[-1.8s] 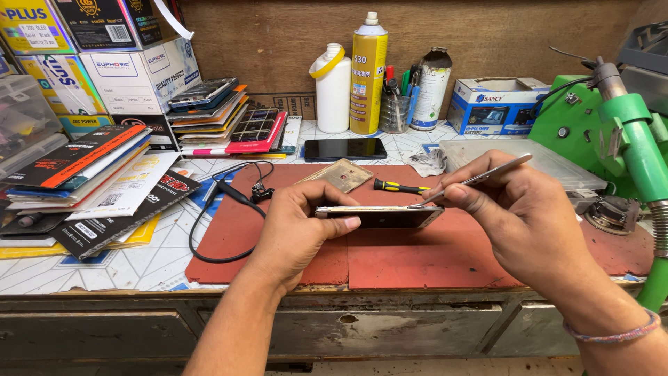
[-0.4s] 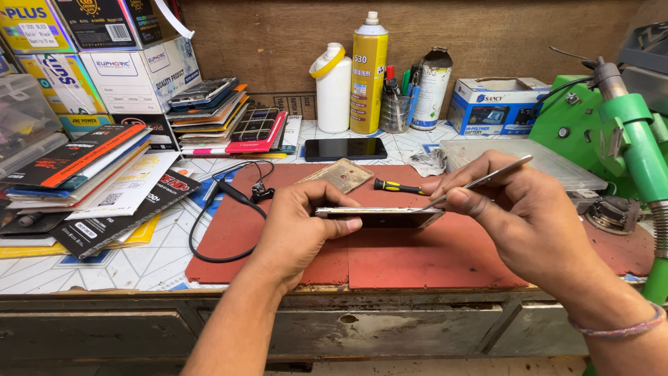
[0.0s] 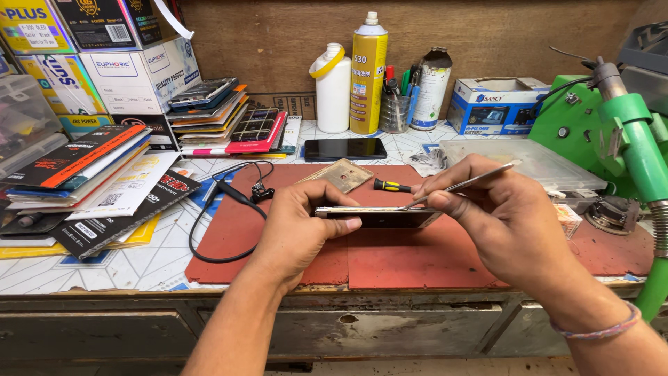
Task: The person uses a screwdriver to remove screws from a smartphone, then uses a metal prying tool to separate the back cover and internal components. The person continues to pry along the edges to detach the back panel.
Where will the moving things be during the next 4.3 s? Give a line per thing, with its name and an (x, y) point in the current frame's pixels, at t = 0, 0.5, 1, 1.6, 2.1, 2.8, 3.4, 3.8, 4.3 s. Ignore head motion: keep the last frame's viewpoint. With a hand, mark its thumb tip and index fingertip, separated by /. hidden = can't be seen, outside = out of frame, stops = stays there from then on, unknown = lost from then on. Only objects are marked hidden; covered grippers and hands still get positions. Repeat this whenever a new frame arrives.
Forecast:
curved metal tweezers: (466, 184) (468, 177) (462, 170) (406, 165) (426, 153) (411, 155) (409, 152) (414, 151) (400, 152)
right hand: (439, 196)/(435, 196) (440, 189)/(437, 190) (442, 180)/(437, 187) (401, 177)/(397, 172) (420, 163)/(416, 163) (402, 168)/(400, 166) (403, 165)/(400, 164) (408, 166)/(404, 163) (393, 168)/(391, 167)

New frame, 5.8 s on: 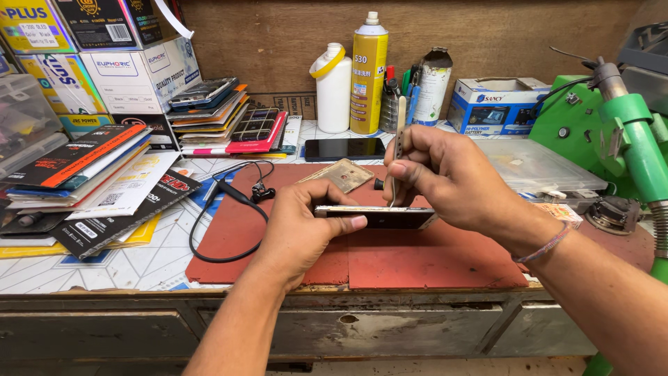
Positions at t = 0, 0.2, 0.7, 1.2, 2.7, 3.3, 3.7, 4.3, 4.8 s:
curved metal tweezers: (398, 151) (382, 156) (421, 150) (418, 151) (413, 153) (401, 153) (393, 149) (400, 149) (384, 149)
right hand: (392, 164)/(390, 167) (380, 169)/(378, 168) (417, 157)/(411, 159) (412, 161)/(411, 167) (407, 163)/(404, 167) (394, 166)/(391, 169) (388, 163)/(385, 163) (393, 159)/(391, 164) (379, 162)/(377, 164)

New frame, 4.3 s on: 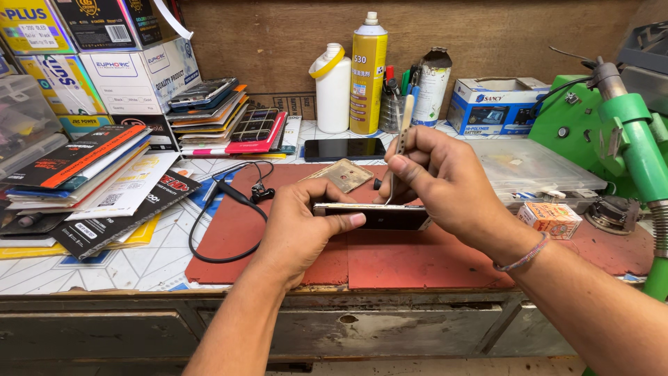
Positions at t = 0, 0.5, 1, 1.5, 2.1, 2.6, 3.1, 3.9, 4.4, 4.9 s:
curved metal tweezers: (400, 148) (384, 149) (386, 149) (385, 149) (390, 147) (415, 137) (397, 152) (385, 150) stops
left hand: (363, 221)/(352, 210) (363, 221)/(353, 213) (363, 221)/(353, 211) (363, 222)/(353, 212) (364, 221)/(353, 213) (366, 227)/(359, 214) (365, 229)/(368, 207) (364, 224)/(363, 206) stops
right hand: (394, 158)/(391, 163) (379, 162)/(377, 164) (382, 158)/(379, 163) (381, 160)/(377, 165) (383, 156)/(378, 161) (411, 142)/(407, 119) (392, 157)/(388, 144) (379, 161)/(377, 152) stops

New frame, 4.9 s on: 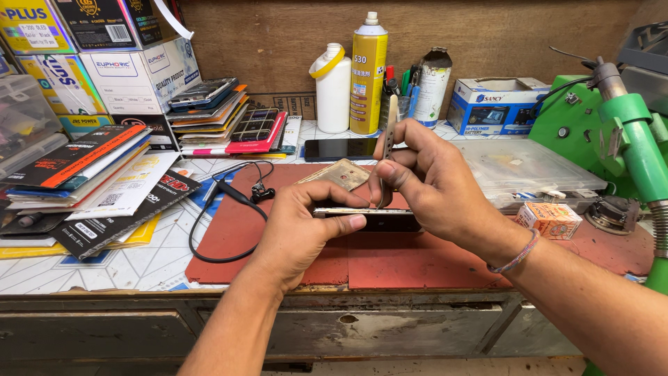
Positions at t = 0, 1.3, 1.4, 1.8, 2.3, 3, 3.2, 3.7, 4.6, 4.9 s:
right hand: (380, 165)/(377, 157) (380, 167)/(376, 160) (380, 165)/(376, 159) (378, 166)/(376, 163) (381, 162)/(378, 163) (379, 165)/(376, 165) (379, 164)/(376, 165) (380, 164)/(377, 164) (376, 169)/(372, 171) (378, 169)/(373, 175)

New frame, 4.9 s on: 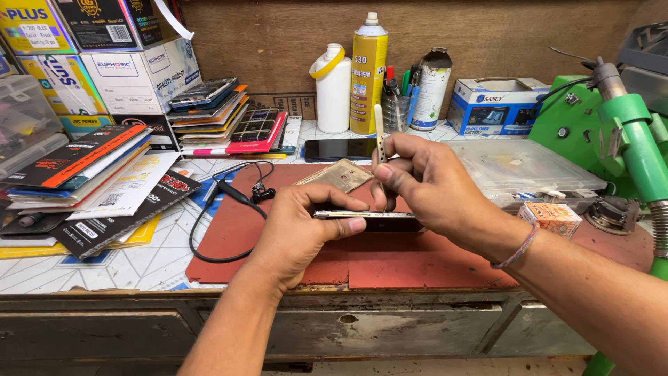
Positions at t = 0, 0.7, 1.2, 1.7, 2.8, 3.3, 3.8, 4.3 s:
curved metal tweezers: (381, 157) (383, 156) (380, 157) (381, 157) (362, 158) stops
right hand: (377, 169)/(373, 175) (377, 168)/(374, 171) (374, 171)/(372, 174) (377, 170)/(373, 175) (359, 181)/(354, 173) stops

